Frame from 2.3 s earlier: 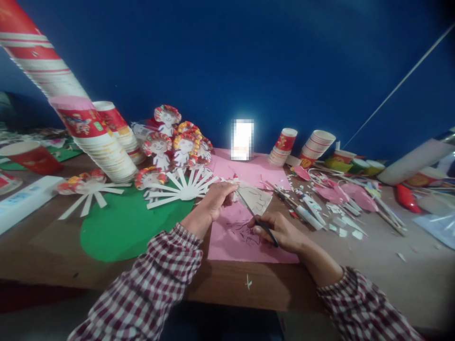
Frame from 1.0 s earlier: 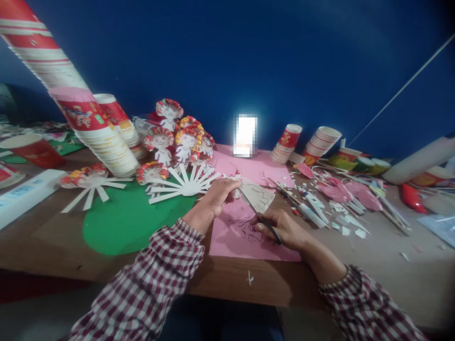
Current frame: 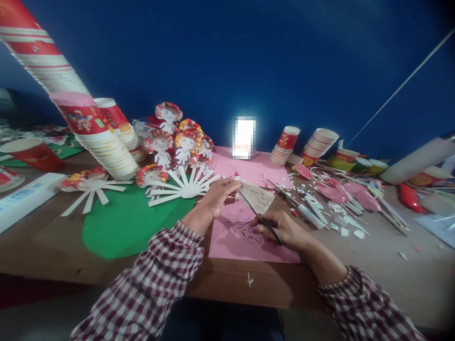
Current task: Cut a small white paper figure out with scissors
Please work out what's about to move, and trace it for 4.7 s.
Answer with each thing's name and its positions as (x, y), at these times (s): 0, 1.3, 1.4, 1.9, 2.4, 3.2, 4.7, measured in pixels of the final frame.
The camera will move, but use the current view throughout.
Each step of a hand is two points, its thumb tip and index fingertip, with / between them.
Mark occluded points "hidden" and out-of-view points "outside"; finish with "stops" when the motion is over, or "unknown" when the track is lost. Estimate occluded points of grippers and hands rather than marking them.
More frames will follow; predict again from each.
right hand: (254, 229)/(255, 231) (254, 230)/(259, 236) (254, 231)/(258, 235) (254, 231)/(258, 236) (255, 232)/(260, 235) (255, 231)/(263, 238) (257, 228)/(256, 233)

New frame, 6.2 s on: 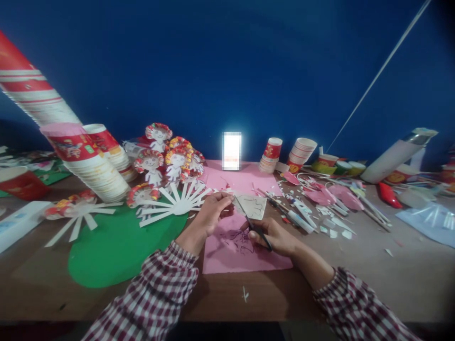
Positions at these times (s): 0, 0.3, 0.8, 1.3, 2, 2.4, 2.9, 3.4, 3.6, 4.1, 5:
small white paper with drawn outline: (252, 206) (252, 205) (251, 204) (250, 199) (248, 198) (244, 197) (247, 198) (248, 198) (248, 199) (249, 202) (253, 209)
left hand: (236, 197)/(231, 201) (237, 197)/(233, 200) (237, 198)/(232, 200) (238, 197)/(233, 197) (240, 202)/(237, 201) (242, 206)/(239, 208) (243, 207)/(242, 205) (243, 209)/(241, 204) (242, 208)/(241, 202) (239, 203)/(234, 196) (237, 197)/(238, 199)

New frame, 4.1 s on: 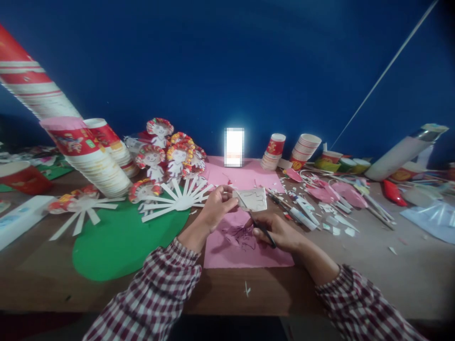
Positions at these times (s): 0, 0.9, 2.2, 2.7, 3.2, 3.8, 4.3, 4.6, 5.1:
left hand: (241, 199)/(236, 193) (239, 194)/(240, 195) (242, 194)/(241, 197) (242, 195)/(241, 197) (242, 195)/(241, 197) (243, 195)/(241, 198) (241, 194)/(241, 197) (240, 196)/(239, 185) (249, 205)/(245, 205)
right hand: (251, 233)/(248, 231) (250, 236)/(247, 233) (250, 234)/(251, 236) (250, 237)/(253, 237) (250, 236)/(256, 239) (249, 235)/(257, 238) (249, 234)/(253, 236) (250, 231)/(252, 232) (250, 229)/(251, 229)

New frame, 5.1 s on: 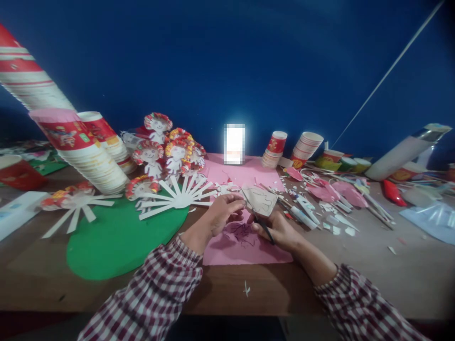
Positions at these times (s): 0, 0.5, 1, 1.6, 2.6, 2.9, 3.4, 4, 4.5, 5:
small white paper with drawn outline: (260, 201) (260, 200) (261, 202) (261, 203) (261, 205) (260, 204) (256, 208) (252, 204) (247, 196) (244, 188)
left hand: (250, 203)/(246, 203) (251, 205)/(245, 206) (252, 207)/(245, 207) (252, 209)/(245, 209) (252, 209)/(245, 209) (252, 208)/(246, 209) (244, 207)/(251, 188) (240, 202)/(244, 198) (238, 196)/(238, 194) (240, 199)/(237, 192)
right hand: (250, 228)/(251, 228) (250, 228)/(251, 228) (252, 229)/(254, 229) (252, 229)/(251, 229) (252, 230)/(253, 230) (251, 230)/(254, 231) (251, 235)/(258, 235) (252, 238)/(256, 238) (255, 237)/(252, 234) (256, 231)/(252, 230)

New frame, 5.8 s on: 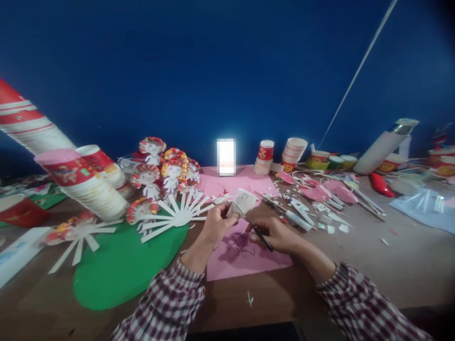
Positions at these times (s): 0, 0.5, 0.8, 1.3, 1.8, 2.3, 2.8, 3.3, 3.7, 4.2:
black-handled scissors: (255, 229) (252, 223) stops
right hand: (248, 241)/(248, 235) (253, 234)/(255, 232) stops

